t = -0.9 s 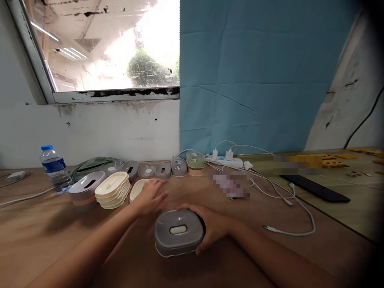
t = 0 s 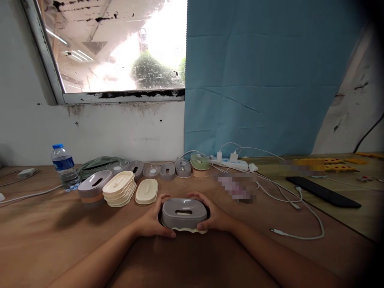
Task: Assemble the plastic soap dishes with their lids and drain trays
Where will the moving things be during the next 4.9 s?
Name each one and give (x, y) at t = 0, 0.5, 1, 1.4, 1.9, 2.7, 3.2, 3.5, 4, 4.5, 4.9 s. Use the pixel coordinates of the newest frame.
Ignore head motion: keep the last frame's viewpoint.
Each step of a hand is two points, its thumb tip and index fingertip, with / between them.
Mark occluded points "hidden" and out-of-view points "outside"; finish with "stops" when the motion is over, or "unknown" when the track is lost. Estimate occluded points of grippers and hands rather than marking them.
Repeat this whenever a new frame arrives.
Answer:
gray slotted soap dish: (184, 214) (190, 196) (200, 185) (201, 185) (202, 184) (200, 184) (172, 165) (171, 163) (168, 165) stops
cream drain tray: (184, 220) (186, 223) (186, 227) (187, 226) (163, 190) (147, 188) stops
left hand: (173, 238)/(171, 196) (172, 246)/(169, 194) (169, 252)/(178, 222) (168, 242)/(175, 235) (164, 207)/(162, 206) (154, 197)/(151, 194) (152, 198)/(152, 192) stops
right hand: (199, 230)/(189, 195) (203, 197)/(196, 189) (212, 181)/(200, 185) (214, 180)/(201, 185) (214, 180)/(202, 184) (212, 181)/(201, 184) (164, 174)/(171, 170) (162, 167)/(169, 166) (161, 174)/(169, 168) (164, 171)/(167, 167) (169, 170)/(173, 162)

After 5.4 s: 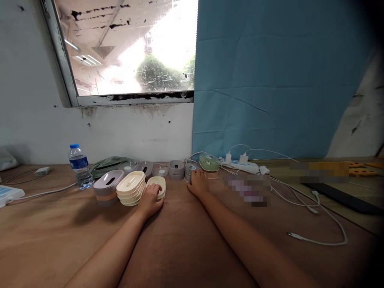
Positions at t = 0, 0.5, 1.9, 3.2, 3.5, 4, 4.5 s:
gray slotted soap dish: (192, 171) (203, 194) (198, 226) stops
clear plastic lid: (192, 168) (203, 189) (206, 198) (166, 167) (165, 168) stops
left hand: (162, 198)/(162, 193) (164, 199)/(164, 192) (179, 213)/(190, 215) (168, 166)/(168, 165) (165, 168)/(166, 166) (184, 190)/(183, 183) (192, 250)/(182, 196)
right hand: (190, 183)/(190, 173) (207, 204)/(207, 190) (225, 189)/(223, 195) (217, 195)/(217, 200) (216, 195)/(217, 200) (214, 201)/(215, 203) (211, 248)/(197, 207)

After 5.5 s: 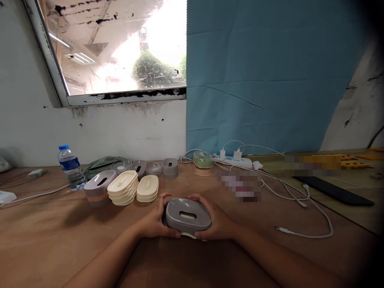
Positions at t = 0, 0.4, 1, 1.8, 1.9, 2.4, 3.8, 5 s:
gray slotted soap dish: (188, 216) (198, 193) (209, 183) (212, 182) (209, 183) (207, 185) (200, 176) (189, 167)
cream drain tray: (187, 227) (188, 224) (184, 216) (178, 194) (166, 184) (149, 183) stops
left hand: (178, 239)/(172, 194) (178, 243)/(174, 197) (166, 233)/(177, 223) (174, 213)/(175, 215) (166, 204)/(167, 205) (153, 192)/(151, 190) (198, 203)/(203, 199) (195, 191)/(200, 187)
right hand: (198, 236)/(190, 198) (208, 197)/(198, 189) (220, 181)/(206, 182) (221, 181)/(208, 181) (218, 182)/(207, 183) (214, 184)/(205, 186) (198, 185)/(201, 180) (198, 168)/(192, 173)

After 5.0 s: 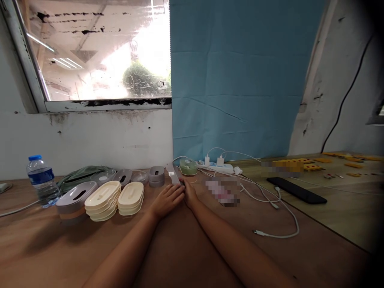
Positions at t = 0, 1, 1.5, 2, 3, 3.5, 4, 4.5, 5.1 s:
gray slotted soap dish: (173, 175) (159, 166) (158, 169) stops
green slotted soap dish: (188, 167) (188, 167) (188, 167) (188, 167) (186, 168) (177, 181) (172, 222) (172, 223) (172, 226)
clear plastic lid: (188, 163) (188, 163) (188, 163) (188, 163) (186, 165) (178, 176) (172, 214) (171, 213) (167, 206)
left hand: (179, 199)/(184, 195) (160, 174)/(164, 169) (156, 176)/(159, 168) (158, 177)/(162, 168) (158, 214)/(161, 210) (160, 210)/(158, 198) (163, 238)/(164, 203) (166, 232)/(164, 203) (161, 216)/(162, 200)
right hand: (183, 176)/(177, 181) (180, 179)/(178, 180) (178, 181)/(176, 180) (178, 180)/(177, 181) (184, 172)/(192, 164) (181, 191)/(189, 177) (192, 240)/(183, 208) (193, 243)/(183, 205) (193, 245)/(183, 194)

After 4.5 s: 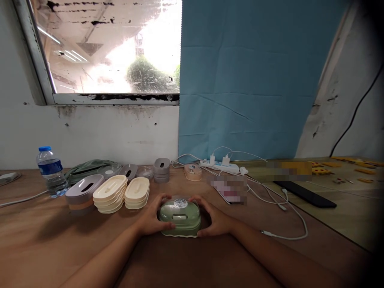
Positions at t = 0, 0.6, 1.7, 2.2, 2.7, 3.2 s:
clear plastic lid: (179, 209) (176, 201) (144, 170) stops
left hand: (174, 227)/(172, 198) (169, 211)/(170, 195) (144, 162)/(141, 163) (150, 170)/(146, 169) (150, 174)/(150, 171) (187, 237)/(189, 199)
right hand: (201, 239)/(190, 201) (201, 241)/(191, 191) (201, 243)/(188, 195) stops

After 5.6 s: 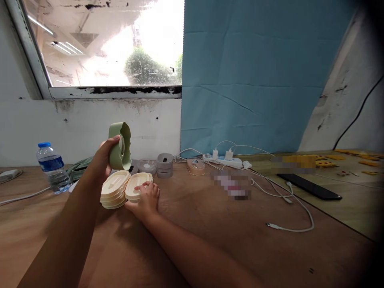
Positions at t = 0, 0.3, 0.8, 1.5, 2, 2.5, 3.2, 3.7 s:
green slotted soap dish: (120, 146) (118, 147) (126, 153) (159, 152) (170, 155) (169, 155) stops
cream drain tray: (139, 186) (138, 185) (138, 183) (148, 181) stops
peach soap dish with clear lid: (196, 166) (196, 166) (196, 166) (196, 166) (196, 166) (196, 166) (196, 167) (186, 203)
left hand: (119, 138)/(122, 138) (108, 134)/(116, 134) (115, 142)/(131, 143) (164, 149)/(149, 147) (174, 151)/(163, 147) (178, 155)/(163, 148) (204, 178)/(202, 164) (189, 216)/(181, 192)
right hand: (127, 202)/(135, 189) (136, 200)/(135, 191) (138, 194)/(134, 185) (161, 221)/(156, 209) (207, 221)/(201, 219) (205, 221)/(200, 220) (207, 218)/(202, 217) (209, 198)/(206, 194)

